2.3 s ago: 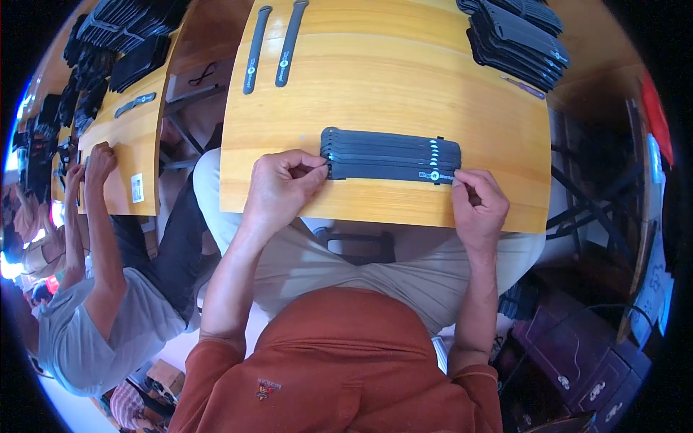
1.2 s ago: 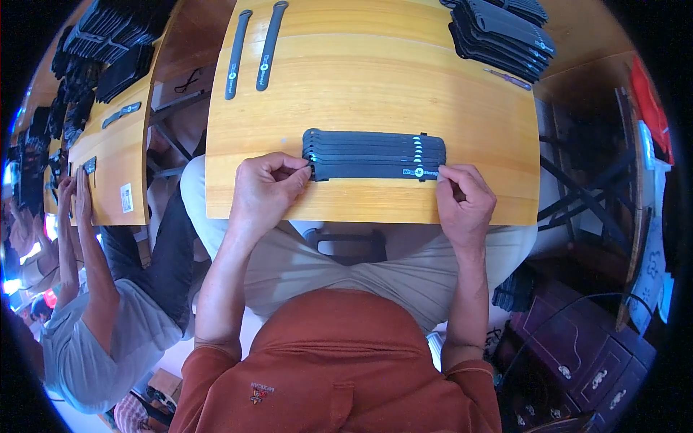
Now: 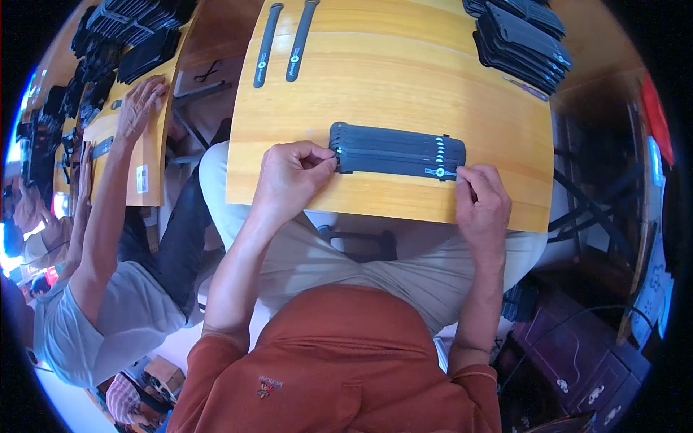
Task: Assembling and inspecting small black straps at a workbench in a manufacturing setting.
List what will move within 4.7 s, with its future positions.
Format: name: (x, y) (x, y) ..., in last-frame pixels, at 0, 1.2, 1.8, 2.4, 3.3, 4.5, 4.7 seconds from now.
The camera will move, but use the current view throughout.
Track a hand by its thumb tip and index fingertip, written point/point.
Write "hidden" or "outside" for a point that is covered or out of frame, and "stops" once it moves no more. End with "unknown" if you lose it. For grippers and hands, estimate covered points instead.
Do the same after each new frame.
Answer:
dark strap with logo: (301, 38) (301, 38) (301, 38) (301, 38) (349, 38) (391, 178) (394, 172)
left hand: (331, 164)/(329, 161) (327, 166)/(321, 160) (352, 196)/(347, 162) (337, 205)/(335, 163) (343, 203)/(339, 166) (324, 172)/(327, 172) (333, 167)/(334, 164)
right hand: (464, 180)/(462, 173) (387, 186)/(384, 162) (379, 186)/(381, 163) (437, 200)/(449, 175) (342, 75)/(342, 67) (462, 189)/(461, 176) (464, 185)/(465, 171)

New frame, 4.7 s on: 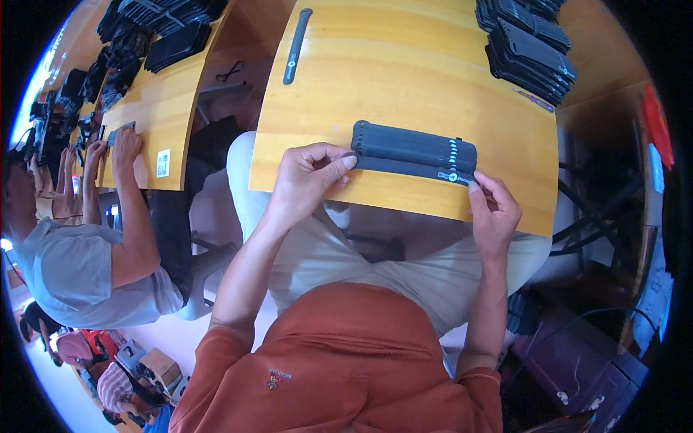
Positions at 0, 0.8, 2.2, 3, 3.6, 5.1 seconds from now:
left hand: (352, 163)/(353, 161) (348, 163)/(347, 159) (347, 163)/(339, 162) stops

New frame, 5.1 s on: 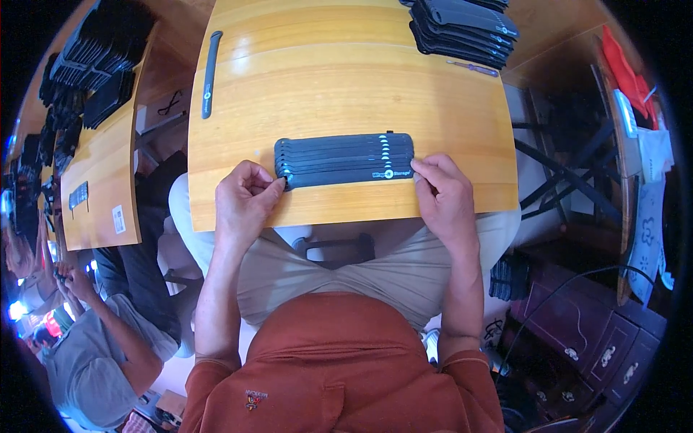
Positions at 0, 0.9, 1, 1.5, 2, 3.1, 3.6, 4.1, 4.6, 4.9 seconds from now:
dark strap with logo: (210, 74) (210, 74) (210, 74) (210, 74) (210, 74) (210, 74) (216, 78) (237, 164) (236, 177) (241, 223)
left hand: (279, 181)/(270, 186) (283, 183)/(273, 185) (283, 183)/(273, 185) (285, 181)/(274, 184) (304, 201)/(290, 179) (269, 201)/(249, 170) (236, 131)/(219, 116) (257, 236)/(245, 219) (242, 229)/(255, 224) (250, 233)/(265, 233)
right hand: (419, 176)/(415, 163) (421, 178)/(417, 168) (421, 179)/(418, 168) (348, 198)/(350, 176) (347, 198)/(350, 178) (375, 207)/(382, 164) (377, 205)/(383, 166) (315, 239)/(313, 212) (266, 234)/(256, 218) (281, 268)/(268, 257)

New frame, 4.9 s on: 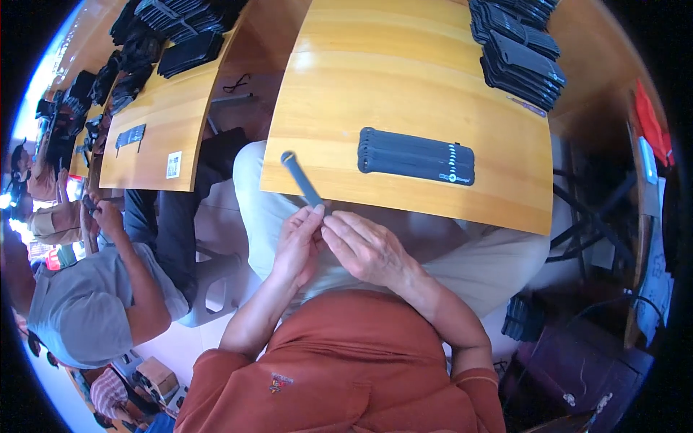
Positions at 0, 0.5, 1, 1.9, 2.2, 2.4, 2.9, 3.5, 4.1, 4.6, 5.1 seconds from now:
dark strap with logo: (310, 193) (363, 218) (406, 196) (414, 179) stops
left hand: (315, 206)/(328, 210) (321, 194)/(326, 194) (350, 182)/(351, 182) (355, 172)/(354, 170) (355, 173)/(352, 174) (355, 172)/(353, 173) (354, 172)/(351, 173) (355, 172)/(351, 173) (353, 172)/(351, 173) (354, 172)/(347, 171) (357, 177)/(353, 170)
right hand: (338, 244)/(329, 229) (404, 253)/(402, 249) (459, 218)/(460, 207) (471, 189)/(473, 181) stops

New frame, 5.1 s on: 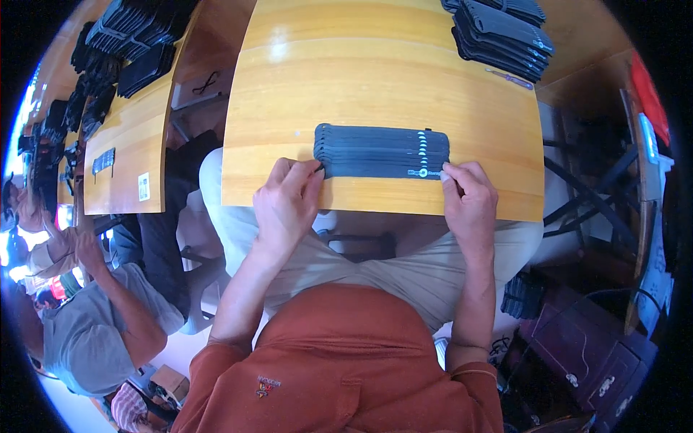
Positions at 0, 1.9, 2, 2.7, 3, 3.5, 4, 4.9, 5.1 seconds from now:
sheet of overlapping dark straps: (381, 149) (381, 149) (381, 149) (381, 149) (388, 149) (390, 152) (390, 152) (336, 220) (338, 240)
left hand: (319, 178)/(314, 171) (329, 170)/(310, 139) (330, 168)/(310, 137) (320, 140)/(310, 134) (319, 143)/(307, 134) (330, 143)/(333, 144) (309, 126)/(311, 127) (320, 177)/(350, 176) (333, 208)/(356, 204)
right hand: (447, 176)/(447, 168) (418, 196)/(431, 174) (420, 195)/(432, 174) (423, 151)/(434, 123) (345, 190)/(345, 153) (339, 174)/(342, 145) (345, 142)/(355, 146) (349, 276)/(335, 267) (397, 232)/(400, 213)

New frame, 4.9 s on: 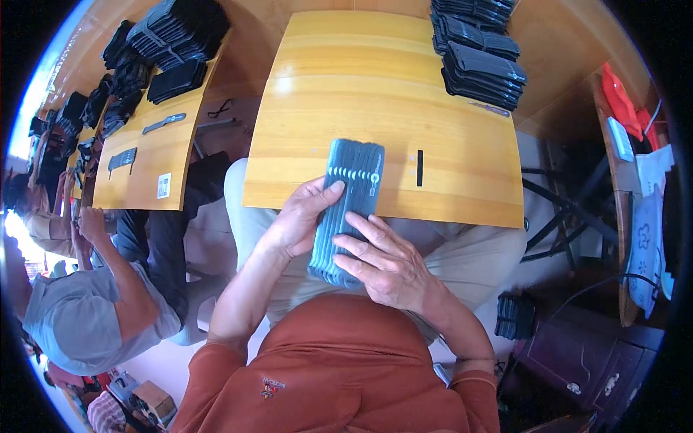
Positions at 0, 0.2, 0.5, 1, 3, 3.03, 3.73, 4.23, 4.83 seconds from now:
sheet of overlapping dark straps: (348, 212) (349, 229) (350, 245) (346, 249) (464, 150) (470, 142) (489, 59) (482, 62) (483, 61)
left hand: (335, 180)/(358, 183) (345, 204)/(363, 205) (353, 219)/(365, 217) (360, 199)/(368, 199) (397, 164)/(409, 148) (404, 153)/(419, 137) (460, 65)/(471, 53) (456, 74)/(467, 60) (457, 76)/(467, 61)
right hand: (355, 266)/(343, 256) (397, 218)/(400, 202) (378, 210)/(376, 197) (369, 207)/(371, 208) (524, 171)/(510, 154) (533, 168)/(518, 149) (517, 68)/(514, 62) (513, 70)/(510, 66) (517, 75)/(514, 73)

